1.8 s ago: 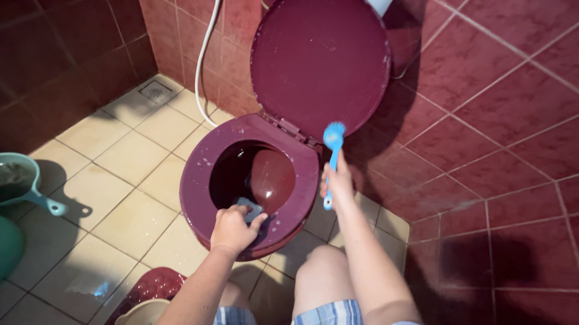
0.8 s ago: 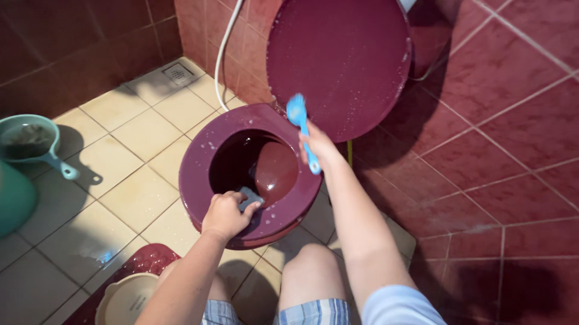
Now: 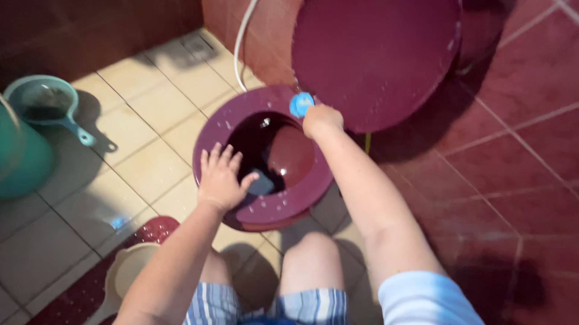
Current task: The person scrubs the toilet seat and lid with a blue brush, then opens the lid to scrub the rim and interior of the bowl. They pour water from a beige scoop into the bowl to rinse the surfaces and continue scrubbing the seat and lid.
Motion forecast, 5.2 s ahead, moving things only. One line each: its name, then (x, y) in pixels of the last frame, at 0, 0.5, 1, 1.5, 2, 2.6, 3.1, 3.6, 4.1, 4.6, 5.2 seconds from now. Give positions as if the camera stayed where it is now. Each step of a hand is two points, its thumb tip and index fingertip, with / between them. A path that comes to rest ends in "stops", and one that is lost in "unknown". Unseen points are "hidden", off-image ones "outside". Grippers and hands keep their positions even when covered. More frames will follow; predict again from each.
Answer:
blue scrub brush: (307, 109) (283, 104) (262, 115) (231, 162) (281, 216) (353, 152) (348, 139) (322, 118) (320, 116) (320, 120) (312, 119)
left hand: (256, 178)/(238, 154) (255, 170)/(235, 147) (253, 168)/(228, 141) (233, 165)/(209, 141) (246, 167)/(237, 149) (280, 198)/(271, 184) (280, 197)/(267, 185) (277, 197)/(265, 186) (279, 197)/(265, 187) (277, 197)/(261, 188) (274, 192)/(257, 193)
right hand: (317, 128)/(316, 126) (289, 118)/(287, 114) (269, 129)/(265, 120) (251, 175)/(246, 173) (301, 223)/(284, 217) (365, 173)/(353, 162) (364, 148)/(358, 147) (337, 127)/(328, 127) (333, 127)/(327, 128) (327, 125)/(328, 128) (320, 138)/(319, 126)

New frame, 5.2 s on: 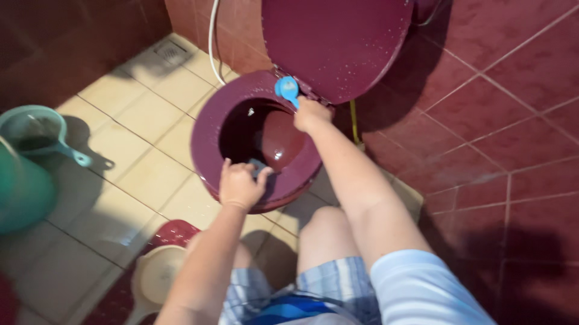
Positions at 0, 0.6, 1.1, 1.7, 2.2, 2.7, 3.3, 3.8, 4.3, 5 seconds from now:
blue scrub brush: (294, 99) (272, 94) (246, 99) (238, 162) (296, 161) (228, 166) (227, 118) (304, 106) (214, 160) (226, 106)
left hand: (270, 171)/(255, 175) (258, 171)/(247, 170) (257, 158)/(230, 141) (224, 160)/(200, 156) (236, 160)/(211, 154) (238, 163)/(213, 155) (238, 161)/(217, 155) (247, 158)/(217, 155) (248, 160)/(214, 151) (247, 158)/(214, 150)
right hand: (304, 116)/(302, 105) (287, 106)/(276, 101) (256, 107)/(241, 103) (262, 158)/(239, 165) (316, 160)/(298, 159) (251, 171)/(240, 171) (242, 126)/(233, 122) (318, 108)/(308, 109) (240, 157)/(223, 154) (237, 115)/(222, 108)

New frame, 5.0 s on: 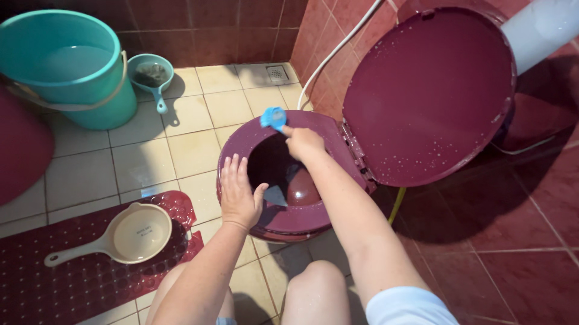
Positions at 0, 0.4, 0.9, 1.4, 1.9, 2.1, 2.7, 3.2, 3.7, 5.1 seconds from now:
blue scrub brush: (281, 126) (246, 139) (273, 138) (354, 188) (300, 230) (368, 201) (290, 222) (273, 153) (322, 131) (362, 159)
left hand: (267, 183)/(243, 157) (267, 184)/(242, 157) (265, 184)/(242, 158) (262, 186)/(243, 160) (260, 186)/(245, 162) (259, 186)/(245, 164) (239, 178)/(234, 156) (255, 177)/(244, 154) (267, 174)/(249, 153) (252, 177)/(230, 168)
right hand: (286, 140)/(276, 126) (262, 156)/(251, 143) (287, 153)/(274, 144) (366, 196)/(357, 196) (319, 245)/(301, 233) (384, 216)/(366, 202) (313, 233)/(291, 226) (290, 168)/(275, 159) (328, 143)/(329, 143) (373, 167)/(367, 166)

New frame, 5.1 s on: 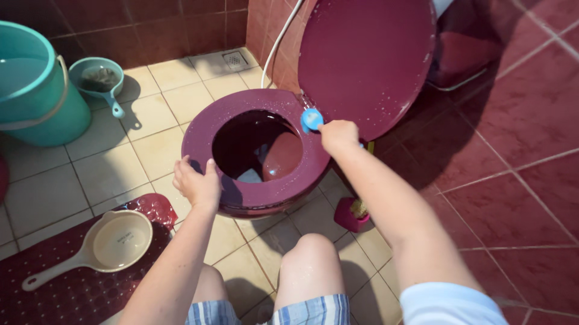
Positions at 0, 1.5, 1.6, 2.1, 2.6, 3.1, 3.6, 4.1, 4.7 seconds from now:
blue scrub brush: (318, 125) (365, 130) (374, 126) (341, 110) (388, 87) (388, 113) (379, 130) (401, 74) (353, 3)
maroon toilet seat ring: (257, 148) (365, 45) (372, 46) (373, 54) (373, 54) (368, 59) (366, 61) (365, 56) (372, 60)
left hand: (211, 161)/(187, 157) (433, 18)/outside (442, 34)/(433, 4) (326, 130)/(323, 113) (365, 115)/(365, 91) (367, 135)/(368, 111) (363, 151)/(364, 129) (374, 100)/(375, 79) (332, 22)/(330, 13)
right hand: (329, 132)/(324, 132) (362, 156)/(369, 145) (368, 147)/(376, 136) (328, 127)/(331, 116) (448, 15)/(448, 10) outside outside outside outside

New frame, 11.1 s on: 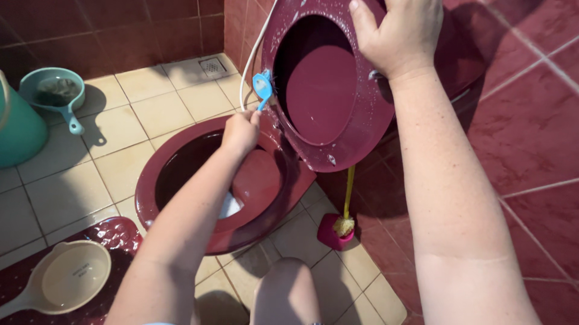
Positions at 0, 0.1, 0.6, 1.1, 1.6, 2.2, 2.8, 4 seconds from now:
blue scrub brush: (263, 100) (266, 108) (311, 178) (257, 169) (264, 183) (299, 172) (290, 165) (264, 119)
maroon toilet seat ring: hidden hidden hidden (315, 92) (322, 82) stops
left hand: (257, 111)/(256, 111) (261, 124)/(258, 117) (297, 201)/(297, 185) (249, 187)/(247, 179) (252, 215)/(260, 197) (227, 216)/(205, 188) (222, 222)/(203, 194) (220, 216)/(200, 193)

